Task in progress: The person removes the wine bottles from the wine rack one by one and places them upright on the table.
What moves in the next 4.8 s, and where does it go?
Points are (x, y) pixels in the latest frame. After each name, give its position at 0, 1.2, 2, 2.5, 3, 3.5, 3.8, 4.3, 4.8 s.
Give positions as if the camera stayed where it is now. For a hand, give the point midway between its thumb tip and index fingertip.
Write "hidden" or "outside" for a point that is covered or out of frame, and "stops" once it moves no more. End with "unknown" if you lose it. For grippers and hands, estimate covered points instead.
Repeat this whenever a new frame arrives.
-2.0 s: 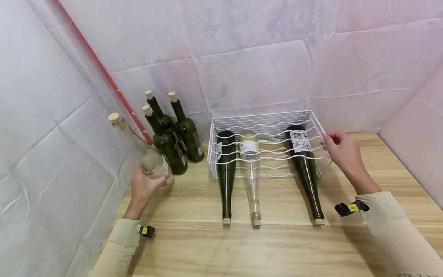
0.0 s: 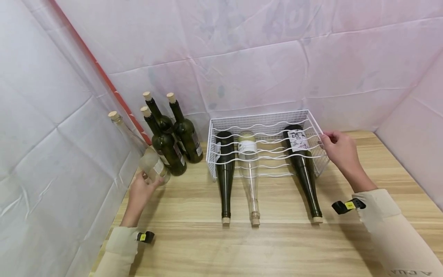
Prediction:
dark green tapered wine bottle: (225, 172) (225, 172) (225, 172) (226, 172) (226, 172) (226, 174) (225, 176) (224, 177) (221, 181)
left hand: (156, 175) (211, 185) (231, 178) (239, 177) (239, 175) (238, 178) (238, 179) (235, 181) (231, 184)

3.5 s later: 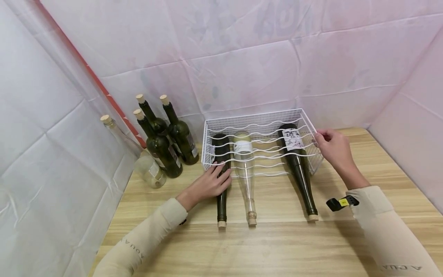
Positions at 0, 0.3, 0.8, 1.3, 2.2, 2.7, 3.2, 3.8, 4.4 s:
dark green tapered wine bottle: (221, 175) (221, 177) (220, 178) (217, 182) (214, 189) (210, 195) (205, 198) (199, 197) (197, 186)
left hand: (234, 178) (234, 180) (231, 181) (227, 185) (223, 194) (218, 202) (209, 207) (206, 203) (204, 189)

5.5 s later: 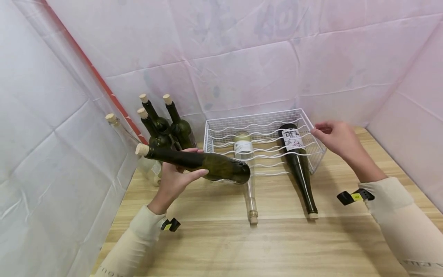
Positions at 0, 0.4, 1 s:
dark green tapered wine bottle: (201, 163) (207, 156) (217, 149)
left hand: (208, 161) (215, 152) (226, 147)
right hand: (322, 128) (308, 129) (272, 147)

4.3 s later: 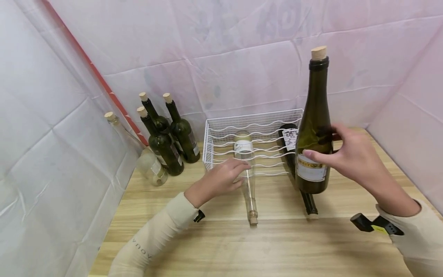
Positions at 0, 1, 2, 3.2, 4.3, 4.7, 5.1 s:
dark green tapered wine bottle: (315, 131) (365, 117) (355, 107) stops
right hand: (324, 144) (376, 127) (359, 116) (354, 113) (357, 113) stops

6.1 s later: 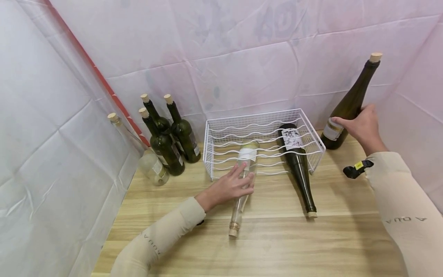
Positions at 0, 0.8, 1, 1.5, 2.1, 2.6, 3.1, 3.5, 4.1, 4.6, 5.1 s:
clear glass wine bottle with white label: (243, 182) (237, 185) (236, 186) (235, 189) (233, 189) (231, 186) (230, 181) (228, 175) (226, 167) (227, 162) (228, 160)
left hand: (254, 186) (246, 189) (246, 191) (243, 192) (242, 191) (242, 189) (240, 184) (238, 177) (237, 169) (238, 164) (240, 161)
right hand: (357, 115) (357, 115) (357, 115) (358, 114) (355, 116) (362, 112) (364, 109) (356, 107) (323, 119) (295, 137) (268, 156)

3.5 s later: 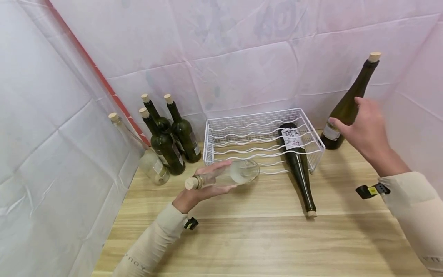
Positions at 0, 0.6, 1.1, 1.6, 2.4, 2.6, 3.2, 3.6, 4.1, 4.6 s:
clear glass wine bottle with white label: (228, 175) (226, 167) (227, 162) (228, 159) (231, 154) (232, 154) (234, 154) (234, 155) (237, 155) (246, 154)
left hand: (238, 177) (237, 168) (237, 163) (240, 160) (246, 157) (248, 158) (250, 159) (251, 160) (254, 160) (258, 158)
right hand: (356, 107) (323, 119) (294, 136) (268, 155) (254, 165) (254, 165) (254, 167) (256, 166) (261, 166) (267, 167)

